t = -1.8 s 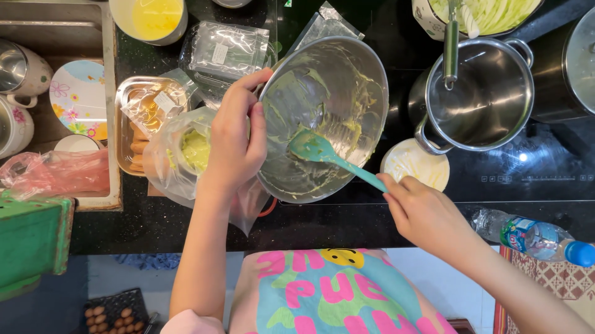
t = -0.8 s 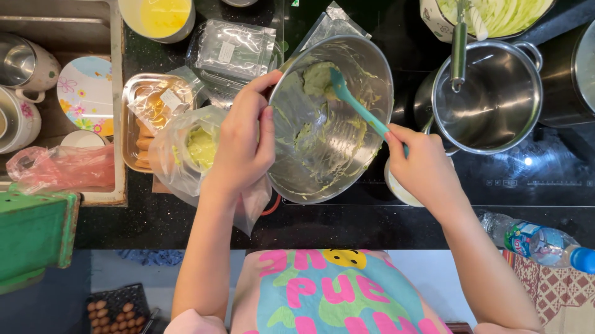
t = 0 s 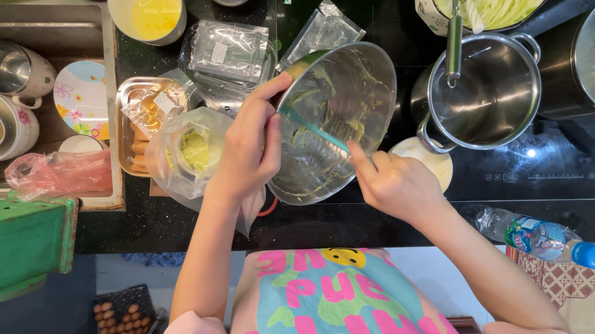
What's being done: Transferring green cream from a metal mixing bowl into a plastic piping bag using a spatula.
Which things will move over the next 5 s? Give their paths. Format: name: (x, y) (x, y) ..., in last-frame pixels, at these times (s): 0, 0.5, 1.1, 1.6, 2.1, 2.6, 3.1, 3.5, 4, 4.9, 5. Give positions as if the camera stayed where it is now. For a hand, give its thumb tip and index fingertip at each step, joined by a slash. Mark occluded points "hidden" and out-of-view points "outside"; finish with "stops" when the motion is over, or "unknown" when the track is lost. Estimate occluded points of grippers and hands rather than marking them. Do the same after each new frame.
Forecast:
metal mixing bowl: (331, 123) (331, 125) (331, 120) (333, 120) (338, 120) (330, 119) (326, 116) (326, 116) (328, 115) (320, 115) (320, 118)
teal spatula: (323, 135) (323, 154) (367, 135) (382, 102) (365, 105) (349, 154) (345, 162) (342, 169) (364, 152) (345, 166) (362, 142)
left hand: (276, 115)/(275, 119) (273, 113)/(271, 117) (267, 110)/(266, 112) (272, 107)/(269, 111) (281, 111)/(279, 114) (265, 109)/(263, 113) (261, 111)/(259, 114) (259, 110)/(256, 115) (264, 116)/(263, 120) (255, 116)/(252, 121) (255, 117)/(254, 122)
right hand: (358, 166)/(354, 143) (371, 184)/(351, 155) (417, 164)/(411, 148) (430, 123)/(429, 121) (395, 130)/(400, 126) (391, 177)/(386, 162) (383, 195)/(373, 173) (382, 200)/(373, 179) (391, 191)/(386, 173) (383, 201)/(375, 180) (388, 186)/(382, 164)

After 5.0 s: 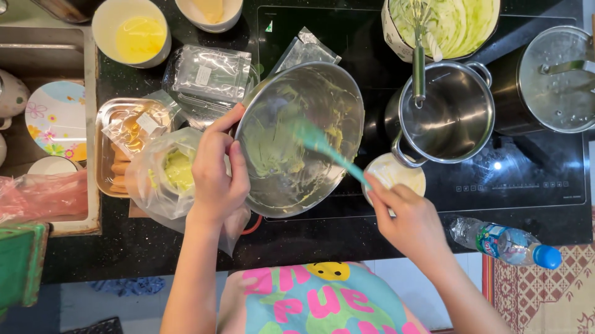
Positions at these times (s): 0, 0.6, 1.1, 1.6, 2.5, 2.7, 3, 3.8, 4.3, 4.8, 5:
teal spatula: (339, 160) (349, 164) (319, 183) (299, 203) (321, 187) (345, 169) (329, 181) (309, 203) (320, 200) (330, 155) (325, 122)
left hand: (236, 140)/(235, 144) (236, 142)/(234, 148) (246, 146)/(245, 148) (246, 144)/(247, 148) (240, 138)/(241, 142) (242, 140)/(240, 144) (241, 140)/(240, 142) (243, 145)/(244, 149) (236, 145)/(235, 151) (245, 116)/(245, 117) (257, 97)/(255, 98)
right hand: (366, 201)/(359, 180) (379, 194)/(371, 181) (339, 221)/(339, 197) (322, 240)/(319, 217) (353, 217)/(347, 198) (376, 197)/(371, 183) (365, 204)/(362, 189) (347, 230)/(340, 220) (350, 224)/(348, 210) (389, 169)/(357, 152) (391, 131)/(348, 117)

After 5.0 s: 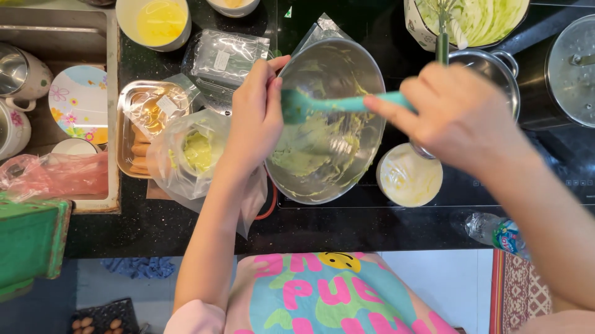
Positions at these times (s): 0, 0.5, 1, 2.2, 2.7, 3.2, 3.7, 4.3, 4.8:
metal mixing bowl: (324, 121) (321, 127) (318, 129) (310, 130) (314, 119) (315, 120) (313, 125) stops
teal spatula: (344, 104) (391, 82) (354, 166) (333, 212) (348, 149) (314, 180) (313, 177) (349, 176) (316, 177)
left hand: (277, 79)/(274, 79) (277, 85)/(281, 78) (258, 101)/(265, 86) (259, 137)/(263, 142) (254, 111)/(255, 96) (254, 117)/(255, 110) (248, 134)/(249, 132) (253, 99)/(256, 90) (253, 107)/(257, 94)
right hand: (410, 115)/(368, 99) (447, 106)/(431, 89) (401, 198)/(394, 180) (352, 232)/(346, 219) (364, 187)/(369, 176) (332, 209)/(333, 201) (332, 192)/(317, 189) (368, 195)/(362, 190) (334, 192)/(327, 187)

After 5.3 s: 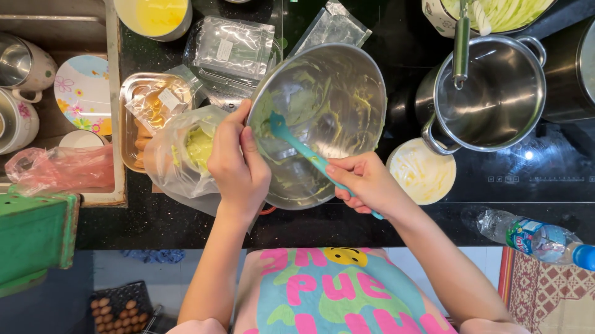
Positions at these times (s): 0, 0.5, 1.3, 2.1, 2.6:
metal mixing bowl: (316, 126) (314, 119) (327, 121) (327, 109) (335, 106)
teal spatula: (316, 160) (372, 158) (346, 143) (375, 160) (402, 156)
left hand: (245, 125)/(247, 124) (246, 113)/(247, 98) (269, 96)/(270, 87) (255, 87)/(259, 80) (259, 80)/(261, 81)
right hand: (329, 171)/(317, 168) (392, 184)/(383, 176) (369, 162)/(359, 154) (397, 182)/(384, 169) (427, 181)/(414, 168)

